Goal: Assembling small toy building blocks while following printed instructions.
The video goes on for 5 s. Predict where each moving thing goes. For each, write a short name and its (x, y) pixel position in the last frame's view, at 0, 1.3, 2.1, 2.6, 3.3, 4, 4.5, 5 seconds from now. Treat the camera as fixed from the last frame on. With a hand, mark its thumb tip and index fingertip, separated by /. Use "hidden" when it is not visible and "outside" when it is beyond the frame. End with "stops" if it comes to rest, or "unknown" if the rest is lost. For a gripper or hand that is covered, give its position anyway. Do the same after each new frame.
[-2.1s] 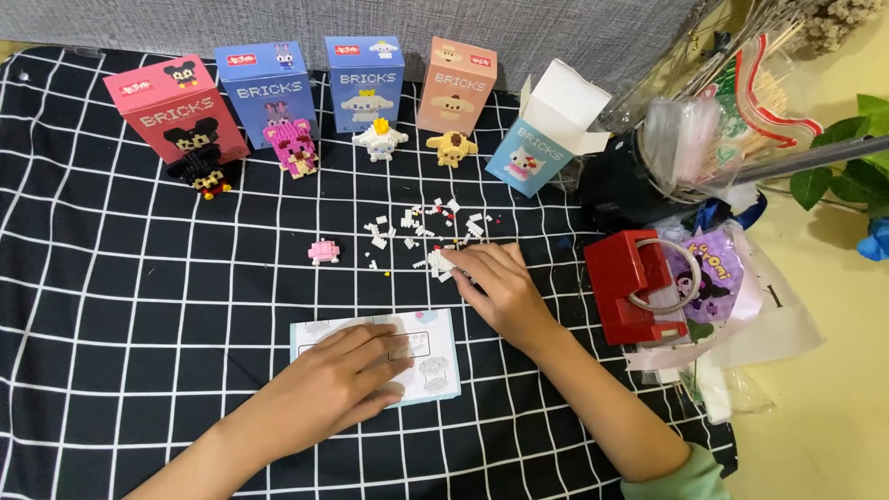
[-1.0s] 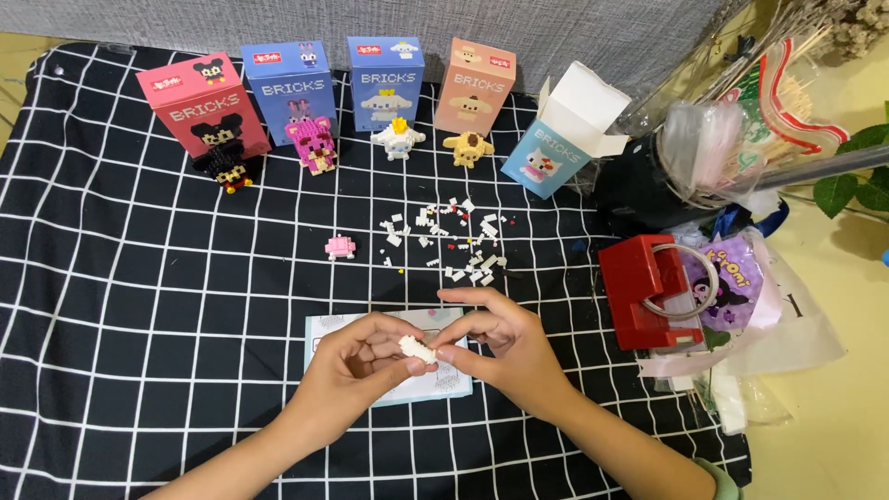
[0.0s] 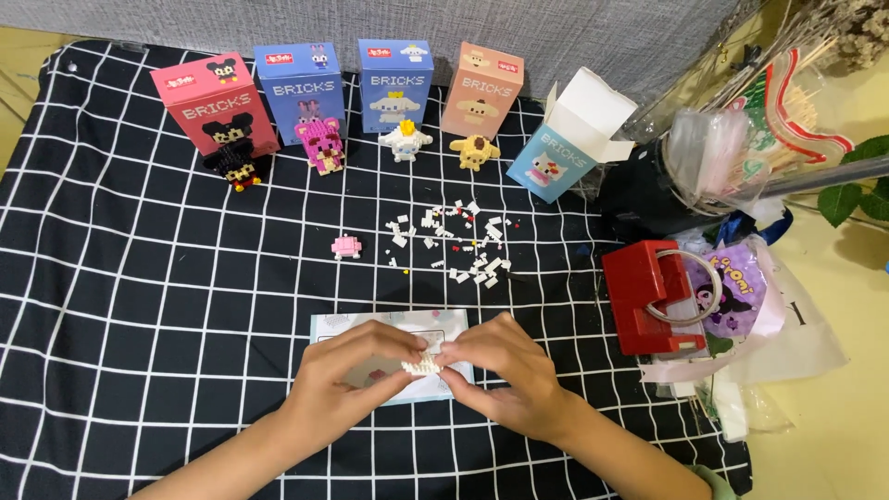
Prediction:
white brick assembly: (422, 365) (420, 391) (421, 372) (420, 361) (392, 318) (402, 337) stops
left hand: (418, 377)/(419, 362) (412, 405)/(407, 398) (421, 402)/(412, 355) (413, 385)/(408, 354) (388, 337)/(384, 327) (391, 354)/(398, 346) (393, 352)/(398, 348) (395, 363)/(398, 354)
right hand: (437, 370)/(447, 353) (439, 392)/(436, 393) (442, 381)/(439, 379) (441, 355)/(443, 355) (457, 308)/(455, 306) (454, 325)/(449, 323) stops

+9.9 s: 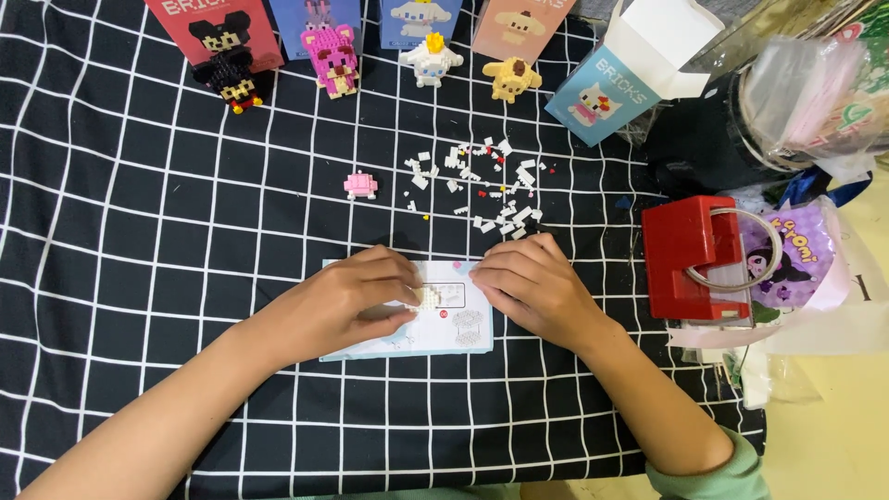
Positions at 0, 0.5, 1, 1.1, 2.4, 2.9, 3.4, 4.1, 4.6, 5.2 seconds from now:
right hand: (481, 280)/(471, 277) (481, 276)/(474, 275) (503, 237)/(501, 231) (505, 239)/(501, 229) (503, 240)/(510, 229) (519, 237)/(515, 221) (537, 241)/(529, 231) (537, 230)/(522, 222) (514, 243)/(506, 233) (493, 255)/(489, 250)

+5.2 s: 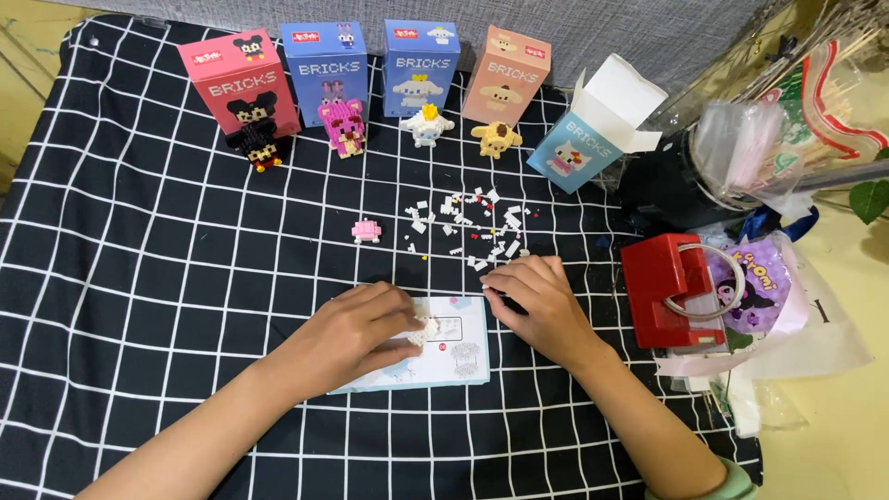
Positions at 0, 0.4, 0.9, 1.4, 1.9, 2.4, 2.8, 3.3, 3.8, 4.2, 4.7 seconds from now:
white brick assembly: (424, 328) (426, 324) (430, 330) (427, 329) (425, 330) (426, 329) (426, 328) (432, 333) (438, 337) (440, 337) (443, 329)
left hand: (415, 348)/(420, 331) (418, 343)/(426, 333) (421, 348)/(421, 336) (423, 352)/(421, 334) (422, 353)/(420, 335) (423, 352)/(424, 334) (420, 346)/(419, 338) (421, 348)/(424, 337) (430, 352)/(436, 343) (434, 357)/(444, 324) (438, 343)/(449, 319)
right hand: (486, 290)/(482, 285) (479, 309)/(475, 309) (443, 337)/(438, 337) (439, 347)/(436, 336) (442, 345)/(435, 338) (447, 345)/(433, 336) (445, 340)/(436, 340) (462, 338)/(447, 311) (454, 349)/(448, 294) (450, 352)/(444, 303) (449, 341)/(445, 297)

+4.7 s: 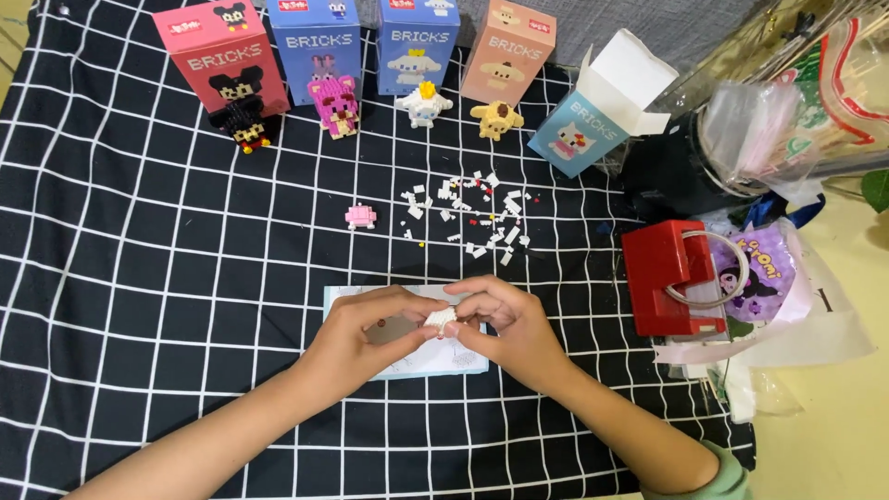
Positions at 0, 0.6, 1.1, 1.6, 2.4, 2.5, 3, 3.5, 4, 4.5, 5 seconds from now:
white brick assembly: (440, 319) (438, 316) (442, 310) (440, 313) (422, 297) (426, 308) (433, 328) (438, 341) stops
left hand: (436, 334)/(447, 309) (437, 336)/(450, 304) (434, 331)/(444, 296) (436, 337)/(443, 296) (421, 322)/(423, 287) (423, 330)/(428, 298) (430, 354)/(440, 318) (432, 362)/(447, 329) (431, 361)/(450, 322) (433, 358)/(450, 327) (433, 358)/(450, 329)
right hand: (446, 331)/(442, 286) (449, 328)/(446, 296) (451, 323)/(441, 285) (453, 329)/(446, 293) (512, 250)/(503, 246) (509, 251)/(498, 247) (509, 251)/(503, 241) (508, 251)/(502, 225) (515, 248)/(499, 233) (513, 251)/(498, 231) (553, 239)/(523, 218)

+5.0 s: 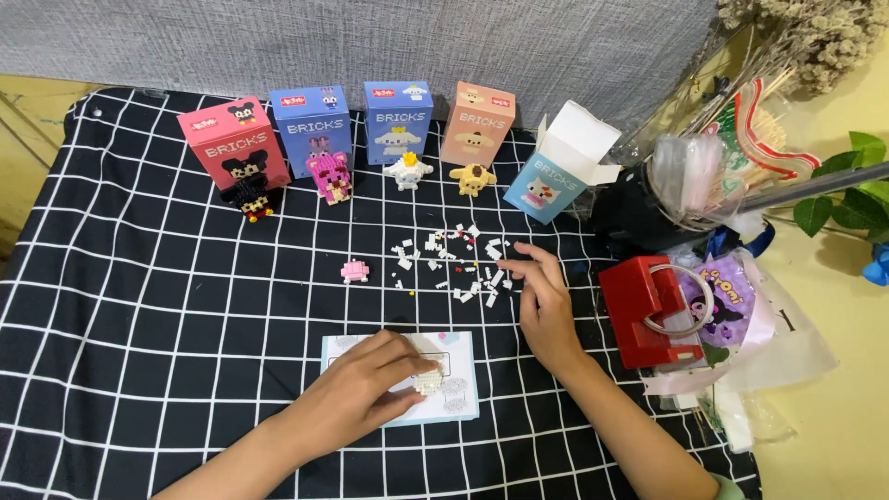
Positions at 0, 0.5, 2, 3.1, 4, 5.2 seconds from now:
white brick assembly: (428, 381) (426, 381) (427, 383) (410, 362) (420, 364) (426, 371)
small white brick: (507, 283) (506, 284) (496, 278) (440, 379) hidden hidden
left hand: (423, 399)/(438, 370) (421, 400)/(438, 369) (423, 401)/(439, 370) (419, 385)/(403, 355) (417, 376)/(416, 350) (424, 387)/(426, 359)
right hand: (530, 280)/(501, 264) (508, 289)/(499, 281) (502, 288)/(495, 279) (446, 381)/(445, 376) (433, 385)/(443, 364) (434, 390)/(451, 361)

